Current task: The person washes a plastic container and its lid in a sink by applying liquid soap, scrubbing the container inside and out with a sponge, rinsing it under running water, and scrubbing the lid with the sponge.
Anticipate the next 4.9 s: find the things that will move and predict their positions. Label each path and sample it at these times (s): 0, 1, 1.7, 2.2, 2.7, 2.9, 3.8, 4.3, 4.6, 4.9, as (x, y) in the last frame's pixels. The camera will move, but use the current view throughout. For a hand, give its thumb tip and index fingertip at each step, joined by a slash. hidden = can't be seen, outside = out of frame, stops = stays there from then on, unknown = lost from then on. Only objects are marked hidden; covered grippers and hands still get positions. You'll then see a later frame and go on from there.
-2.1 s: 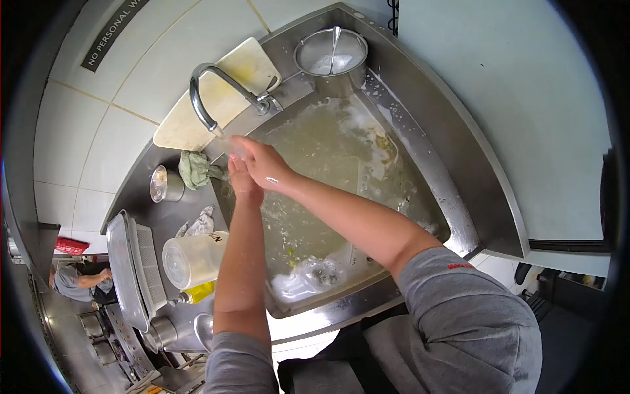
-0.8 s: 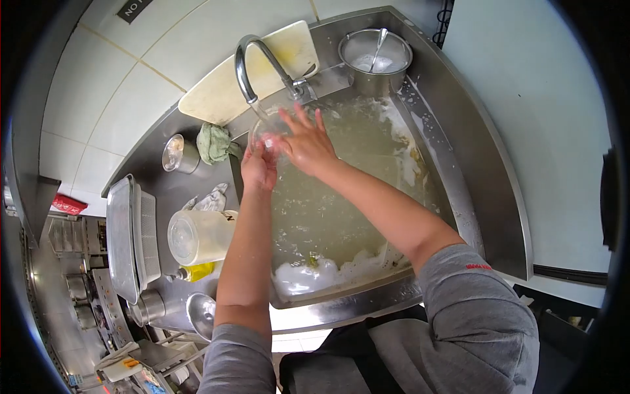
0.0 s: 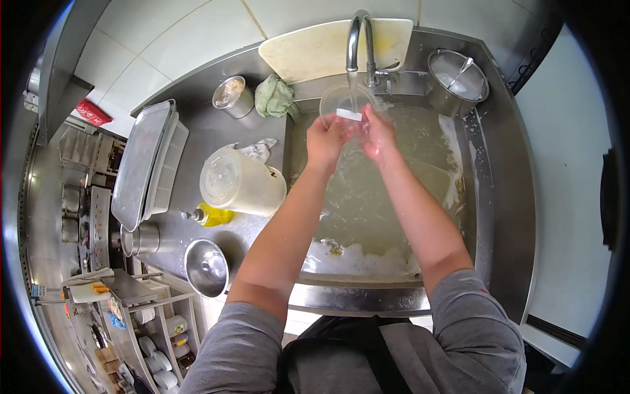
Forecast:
clear round plastic lid with label: (348, 111) (303, 168) (282, 181) (290, 213) (274, 236) (264, 265) (258, 257) (258, 245) stops
blue-green soapy sponge: hidden hidden hidden hidden hidden hidden (334, 220) (270, 244) (262, 235) (264, 230)
left hand: (341, 118)/(341, 112) (272, 170)/(278, 159) (263, 190)/(259, 170) (281, 224)/(274, 194) (259, 231)/(252, 214) (252, 257)/(249, 245) (257, 250)/(251, 233) (254, 238)/(244, 222) stops
right hand: (366, 107)/(359, 109) (361, 104)/(363, 92) (375, 75)/(379, 81) (377, 82)/(382, 84) (465, 86)/(467, 81) (461, 93)/(462, 89) (334, 219)/(337, 198) (279, 257)/(263, 237) (273, 243)/(261, 234) (273, 247)/(265, 239)

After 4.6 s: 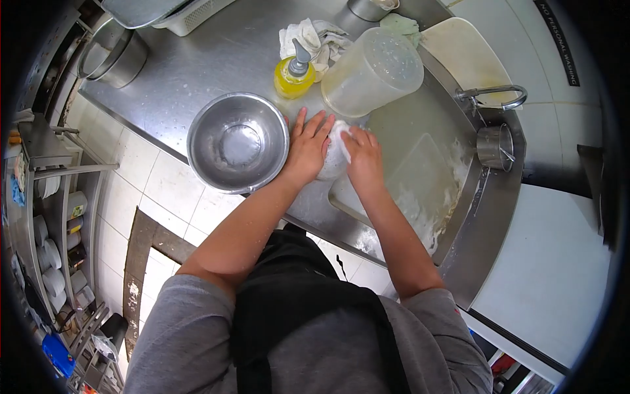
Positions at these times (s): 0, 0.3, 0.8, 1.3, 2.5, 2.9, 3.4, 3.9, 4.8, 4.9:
clear round plastic lid with label: (328, 149) (328, 149) (328, 149) (328, 149) (331, 147) (332, 148) (336, 150) (339, 148) (406, 199) (406, 199)
blue-green soapy sponge: (343, 143) (349, 139) (348, 161) (345, 131) (359, 152) (355, 157) (351, 145) (340, 167) (333, 118) (331, 105)
yellow liquid soap pump bottle: (294, 76) (294, 76) (294, 76) (294, 76) (294, 76) (294, 76) (294, 76) (294, 76) (283, 93) (286, 102)
right hand: (350, 157)/(343, 140) (349, 163)/(342, 148) (345, 174)/(339, 157) (340, 157)/(334, 142) (353, 166)/(347, 149) (353, 166)/(347, 152) (349, 158)/(345, 147) (343, 178)/(340, 161) (351, 111)/(337, 104) (348, 99)/(335, 92)

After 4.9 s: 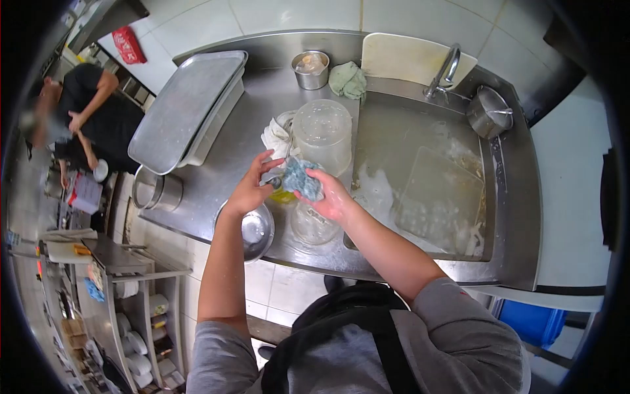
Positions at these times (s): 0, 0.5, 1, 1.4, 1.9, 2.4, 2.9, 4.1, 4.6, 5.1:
clear round plastic lid with label: (315, 222) (315, 222) (317, 230) (312, 229) (307, 226) (323, 220) (322, 209) stops
blue-green soapy sponge: (301, 179) (296, 186) (339, 212) (330, 219) (329, 238) (322, 198) (340, 202) (340, 211) (345, 201) (336, 195)
left hand: (272, 180)/(273, 152) (272, 152)/(263, 139) (301, 220)/(302, 199) (308, 222)/(307, 198) (304, 223)/(310, 199) (337, 245)/(317, 216) (331, 239)/(321, 211) (319, 211)/(317, 189) (319, 212)/(317, 189) (332, 233)/(337, 216)
right hand: (308, 170)/(302, 169) (302, 175)/(294, 173) (338, 219)/(335, 201) (336, 241)/(325, 228) (339, 251)/(327, 239) (338, 211)/(325, 200) (348, 221)/(337, 197) (343, 224)/(337, 214) (348, 222)/(344, 211) (341, 210)/(334, 199)

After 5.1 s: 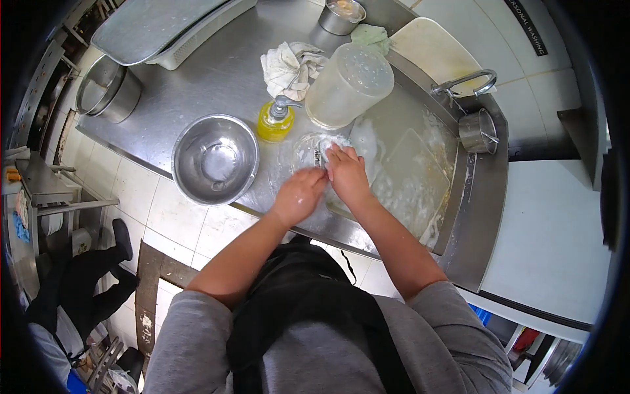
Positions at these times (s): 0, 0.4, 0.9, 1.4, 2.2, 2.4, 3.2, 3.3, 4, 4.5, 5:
blue-green soapy sponge: (334, 149) (325, 145) (318, 144) (316, 144) (324, 156) (338, 142) (334, 137) (338, 147) (342, 158) (336, 153) (330, 138)
left hand: (318, 189)/(329, 172) (313, 193)/(331, 180) (310, 195)/(327, 184) (311, 195)/(328, 183) (314, 194)/(331, 184) (318, 191)/(337, 179) (315, 181)/(321, 130) (316, 180)/(320, 129) unknown
right hand: (334, 167)/(329, 152) (330, 164)/(324, 150) (322, 162)/(315, 147) (319, 161)/(315, 150) (332, 169)/(327, 157) (342, 163)/(338, 153) (334, 158)/(332, 147) (332, 166)/(331, 155) (333, 169)/(334, 163) (329, 166)/(328, 157) (327, 156)/(328, 150)

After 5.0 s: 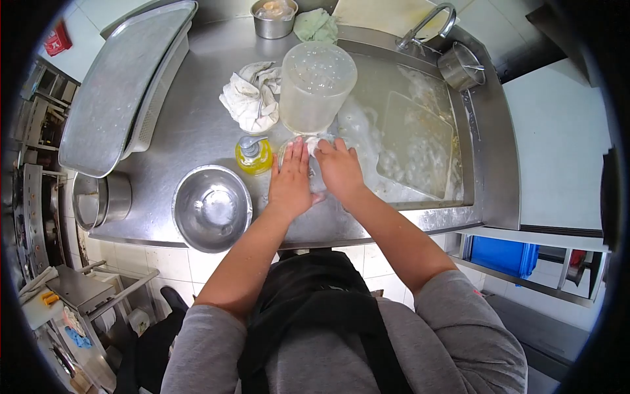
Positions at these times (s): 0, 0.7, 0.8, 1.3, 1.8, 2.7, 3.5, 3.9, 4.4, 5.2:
blue-green soapy sponge: (319, 147) (328, 147) (340, 162) (327, 180) (310, 153) (332, 170) (323, 149) (313, 149) (327, 175) (335, 171)
right hand: (324, 166)/(322, 159) (333, 165)/(325, 157) (336, 182)/(331, 173) (323, 193)/(320, 186) (311, 181)/(308, 174) (337, 178)/(330, 171) (326, 167)/(321, 160) (314, 172)/(309, 164) (329, 186)/(324, 180) (328, 186)/(325, 178)

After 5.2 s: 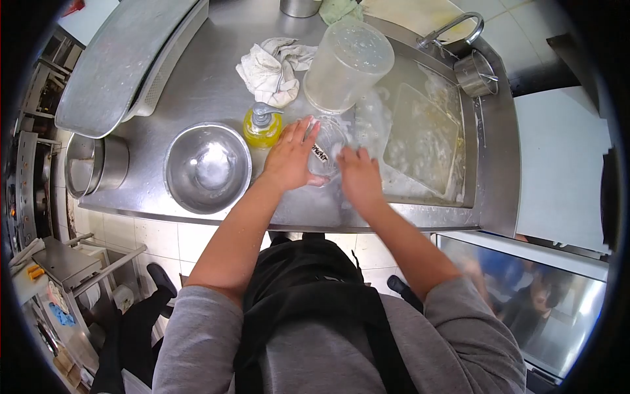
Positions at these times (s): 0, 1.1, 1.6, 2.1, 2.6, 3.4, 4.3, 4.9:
clear round plastic lid with label: (320, 151) (321, 152) (336, 154) (322, 154) (318, 154) hidden hidden (316, 151)
blue-green soapy sponge: (349, 156) (351, 174) (372, 159) (346, 144) (346, 157) (337, 135) (329, 163) (340, 131)
left hand: (321, 179)/(321, 125) (339, 178)/(335, 121) (354, 171)/(338, 124) (328, 164)/(318, 125) (329, 178)/(318, 127) unknown
right hand: (341, 170)/(338, 161) (352, 182)/(352, 161) (367, 158)/(366, 144) (344, 162)/(342, 156) (343, 166)/(340, 158) (342, 157)/(338, 151) (326, 172)/(325, 168) (335, 147)/(336, 146)

